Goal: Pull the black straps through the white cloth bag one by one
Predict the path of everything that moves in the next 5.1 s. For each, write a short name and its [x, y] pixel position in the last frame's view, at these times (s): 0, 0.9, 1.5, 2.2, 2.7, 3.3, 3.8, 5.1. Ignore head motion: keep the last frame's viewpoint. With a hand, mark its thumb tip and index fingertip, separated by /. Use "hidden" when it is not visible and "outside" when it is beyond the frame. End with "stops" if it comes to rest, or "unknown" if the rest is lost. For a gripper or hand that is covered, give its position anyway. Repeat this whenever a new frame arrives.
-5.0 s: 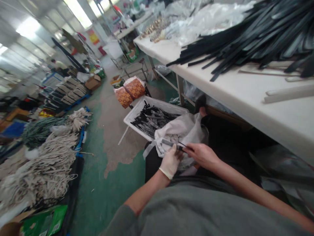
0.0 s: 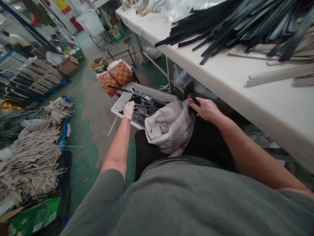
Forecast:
black strap: [195, 100] [202, 121] [203, 122] [194, 123] [169, 120] [166, 106] [178, 91] [166, 135]
clear plastic sleeve: hidden hidden hidden [159, 145] [160, 129] [163, 119] [164, 118] [160, 130]
left hand: [138, 104]/[140, 106] [162, 128]/[161, 128] [168, 128]/[165, 127] [156, 134]/[155, 130] [162, 132]/[160, 126] [165, 129]/[166, 124] [162, 132]/[163, 133] [161, 126]/[163, 130]
right hand: [189, 105]/[188, 101] [200, 121]/[196, 120] [200, 121]/[196, 120] [187, 124]/[184, 129] [160, 125]/[163, 129] [161, 109]/[162, 113] [170, 92]/[170, 96] [161, 138]/[161, 143]

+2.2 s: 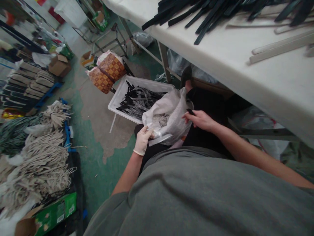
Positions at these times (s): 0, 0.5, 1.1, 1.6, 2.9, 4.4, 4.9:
black strap: [191, 113] [165, 113] [161, 98] [172, 80] [163, 129] [142, 134] [149, 136]
clear plastic sleeve: [158, 140] [156, 124] [159, 113] [160, 112] [157, 125] [122, 131] [132, 133]
left hand: [153, 129]/[153, 125] [159, 126]/[157, 120] [161, 123]/[162, 117] [159, 127]/[161, 128] [158, 121]/[161, 123] [146, 136]/[148, 134] unknown
right hand: [184, 115]/[182, 120] [156, 120]/[160, 123] [155, 102]/[157, 106] [163, 83]/[164, 87] [158, 133]/[160, 138] [151, 138]/[145, 131] [159, 143]/[158, 137]

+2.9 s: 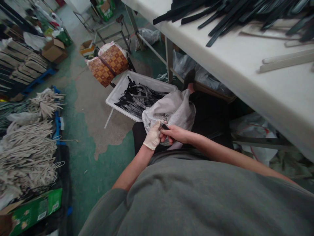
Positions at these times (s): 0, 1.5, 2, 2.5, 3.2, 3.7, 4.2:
black strap: [165, 128] [143, 132] [149, 134] [144, 122] [147, 122] [151, 124] [152, 124]
clear plastic sleeve: [159, 123] [122, 126] [132, 130] [135, 116] [140, 119] [146, 120] [147, 122]
left hand: [160, 119]/[163, 122] [147, 134]/[149, 132] unknown
right hand: [160, 132]/[161, 137] [152, 137]/[146, 129] [160, 142]/[158, 136] unknown

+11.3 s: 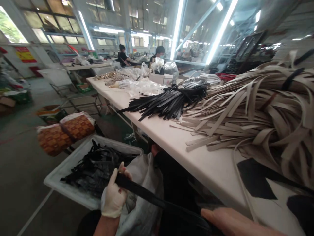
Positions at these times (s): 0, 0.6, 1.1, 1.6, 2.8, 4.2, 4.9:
pair of black straps: [159, 202] [146, 209] [150, 216] [166, 189] [164, 188] [137, 188] [141, 186]
right hand: outside outside [154, 235]/outside [164, 195]/[161, 202] [163, 188]/[160, 195] [134, 204]/[135, 204] [138, 207]/[137, 199]

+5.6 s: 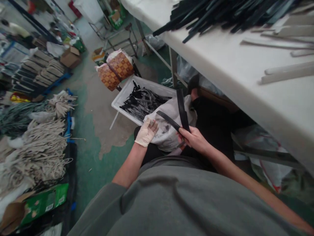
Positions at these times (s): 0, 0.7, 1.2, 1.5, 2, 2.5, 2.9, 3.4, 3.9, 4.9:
pair of black straps: [180, 123] [171, 129] [169, 128] [161, 130] [143, 136] [150, 137] [146, 136] [147, 127] [147, 123] [148, 124]
clear plastic sleeve: [149, 119] [144, 120] [149, 123] [140, 122] [114, 135] [131, 138] [129, 135] [135, 125] [135, 118] [132, 117]
left hand: [149, 117]/[152, 121] [145, 116]/[148, 119] [151, 120]/[155, 122] [148, 123]/[150, 126] [125, 134]/[130, 132] [133, 136]/[139, 135] [139, 133]/[142, 134] [147, 129]/[150, 133] [142, 122]/[145, 124] [137, 123]/[139, 124]
right hand: [178, 128]/[177, 133] [172, 138]/[176, 145] [170, 135]/[172, 141] [162, 136]/[163, 141] [147, 142]/[151, 146] [153, 144]/[158, 149] [151, 143]/[155, 148] [150, 135]/[152, 139] [150, 130]/[154, 134] [154, 131]/[157, 135]

